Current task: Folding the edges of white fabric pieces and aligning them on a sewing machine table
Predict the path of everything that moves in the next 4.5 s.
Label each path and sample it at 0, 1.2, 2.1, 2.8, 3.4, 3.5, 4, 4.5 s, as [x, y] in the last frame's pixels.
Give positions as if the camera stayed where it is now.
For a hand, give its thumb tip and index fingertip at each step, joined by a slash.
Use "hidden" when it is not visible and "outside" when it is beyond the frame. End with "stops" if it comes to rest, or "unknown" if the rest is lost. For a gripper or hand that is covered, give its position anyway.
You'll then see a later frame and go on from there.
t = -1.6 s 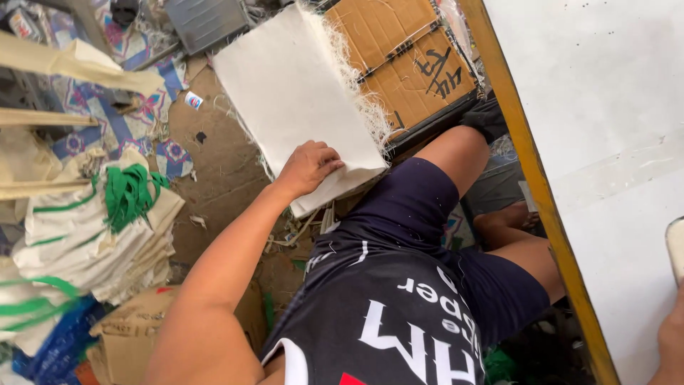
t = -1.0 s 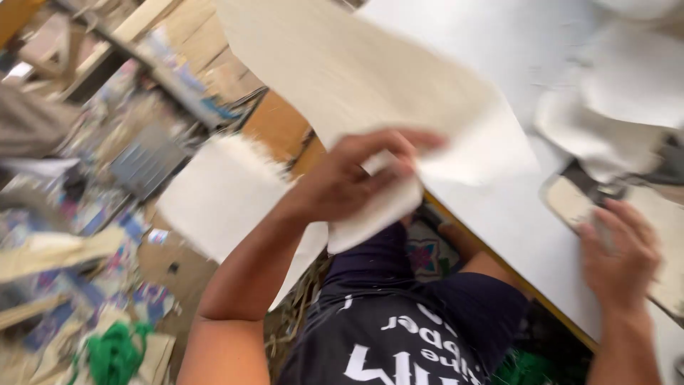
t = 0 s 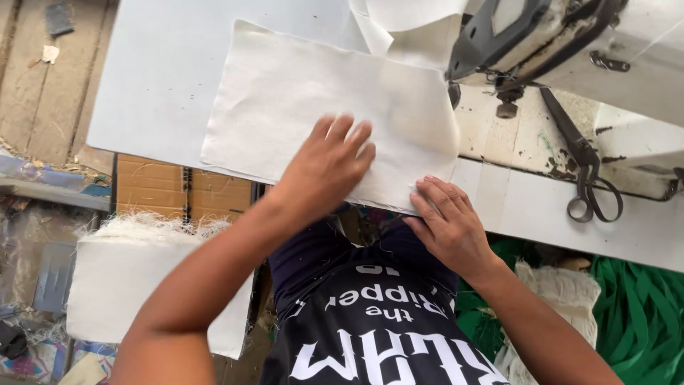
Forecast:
white fabric piece: [331, 118] [337, 135] [341, 129] [342, 129] [341, 128] [342, 128] [339, 128] [335, 127]
left hand: [367, 175]/[367, 155] [393, 200]/[395, 200] [394, 202]/[390, 199] [384, 197]/[386, 193] [380, 193]/[378, 194] [381, 193]/[379, 194] [378, 190]/[373, 189] [377, 183]/[372, 184]
right hand: [403, 218]/[410, 197] [434, 210]/[430, 205] [432, 202]/[434, 201] [436, 204]/[435, 201] [436, 204]/[437, 202] [436, 203]/[438, 202] [440, 197]/[441, 203] [435, 194]/[442, 205]

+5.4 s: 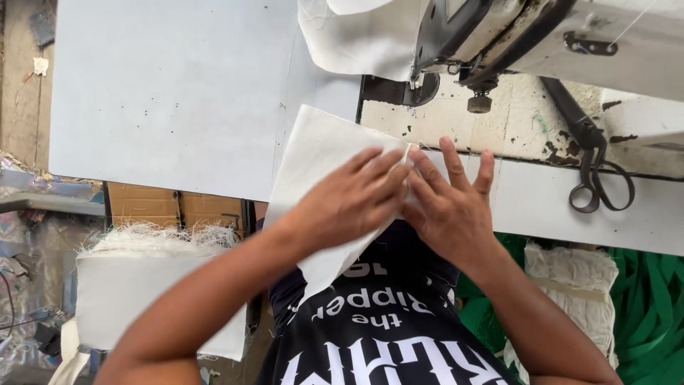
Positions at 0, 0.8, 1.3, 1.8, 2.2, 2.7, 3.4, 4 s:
white fabric piece: [326, 187] [345, 166] [344, 161] [347, 146] [343, 141] [324, 142] [256, 114] [239, 122]
left hand: [392, 197]/[397, 191] [389, 130]/[414, 114] [389, 131]/[413, 114] [373, 135]/[381, 125] [353, 185]/[347, 162] [339, 177]/[340, 131] [247, 199]/[240, 167] [223, 215]/[219, 201]
right hand: [395, 196]/[407, 168] [406, 139]/[415, 112] [410, 137]/[414, 112] [408, 131]/[413, 104] [411, 129]/[416, 104] [375, 163]/[377, 138] [304, 170]/[295, 160] [285, 188]/[280, 182]

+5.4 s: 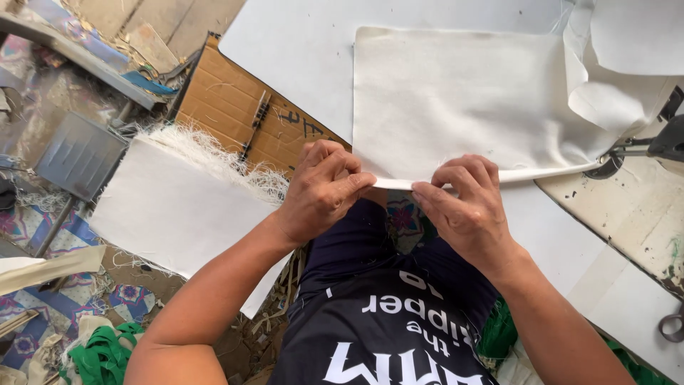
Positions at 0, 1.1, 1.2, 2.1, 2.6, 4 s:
white fabric piece: [470, 107] [476, 95] [476, 96] [451, 181] [458, 197] [467, 197]
left hand: [376, 174]/[373, 174] [368, 167]/[362, 165] [369, 168]/[358, 166] [497, 184]/[525, 186] [516, 262]/[524, 264] [503, 255]/[525, 253]
right hand: [416, 184]/[418, 184] [414, 167]/[419, 166] [409, 168]/[405, 168] [422, 314]/[421, 311] [476, 355]/[469, 346] [489, 350]/[475, 334]

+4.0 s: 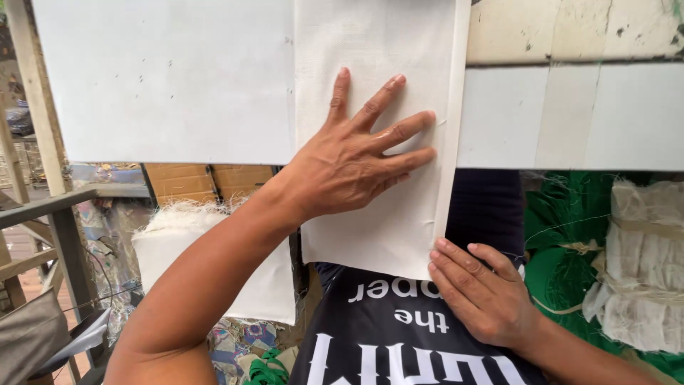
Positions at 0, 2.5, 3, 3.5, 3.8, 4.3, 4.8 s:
white fabric piece: [376, 123] hidden hidden outside stops
white fabric piece: [219, 269] [219, 254] [224, 254] [181, 194] [257, 67] [276, 78] [277, 78]
left hand: [410, 172]/[432, 154] [274, 268]/[252, 261] [263, 257]/[260, 259] [40, 243]/[55, 235] [284, 47]/outside [306, 173]/[270, 114] [240, 157]/[242, 149]

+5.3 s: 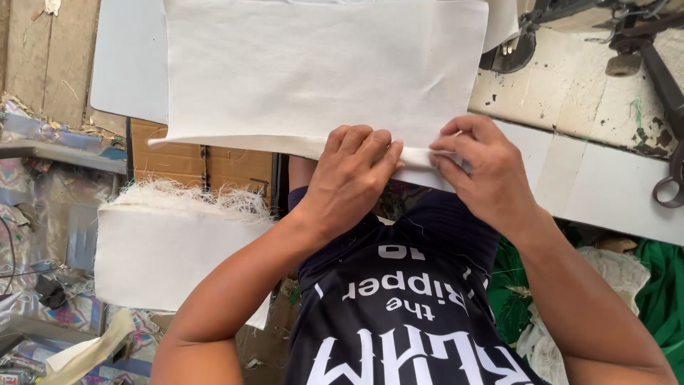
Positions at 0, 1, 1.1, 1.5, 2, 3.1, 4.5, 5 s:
white fabric piece: [323, 77] [327, 76] [327, 76] [327, 76] [328, 81] [384, 135] [422, 114] [411, 106]
left hand: [400, 159]/[400, 145] [402, 160]/[399, 160] [402, 159]/[399, 161] [392, 152]/[390, 152] [387, 152]/[389, 148] [433, 178]/[458, 159] [488, 99]/[490, 93] [443, 152]/[450, 106]
right hand: [433, 153]/[437, 144] [447, 162]/[449, 163] [447, 162]/[450, 164] [453, 155]/[459, 159] [452, 152]/[463, 162] [443, 168]/[462, 133] [496, 96]/[500, 59] [481, 95]/[502, 63]

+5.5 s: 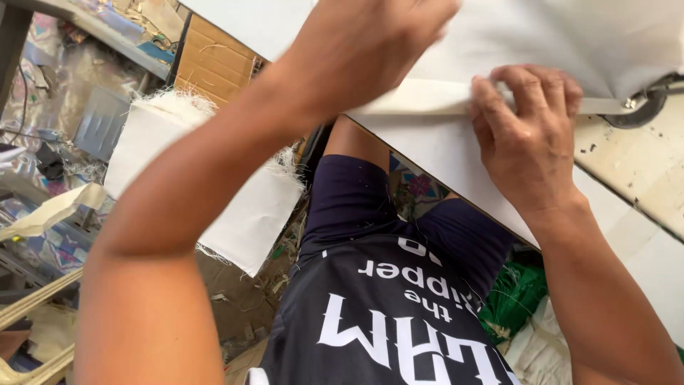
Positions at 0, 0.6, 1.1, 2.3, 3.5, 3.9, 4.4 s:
white fabric piece: [502, 43] [444, 42] [448, 36] [447, 42] [463, 118] [491, 196] [494, 203]
left hand: [417, 57]/[398, 57] [343, 128]/[340, 128] [335, 143]/[339, 137] [343, 155]/[338, 146] [351, 209]/[341, 197] [589, 137]/[584, 145] [457, 283]/[478, 293]
right hand: [468, 96]/[475, 81] [406, 130]/[403, 128] [395, 135]/[390, 138] [377, 147]/[381, 148] [366, 217]/[369, 212] [450, 333]/[443, 322] [462, 330]/[455, 328]

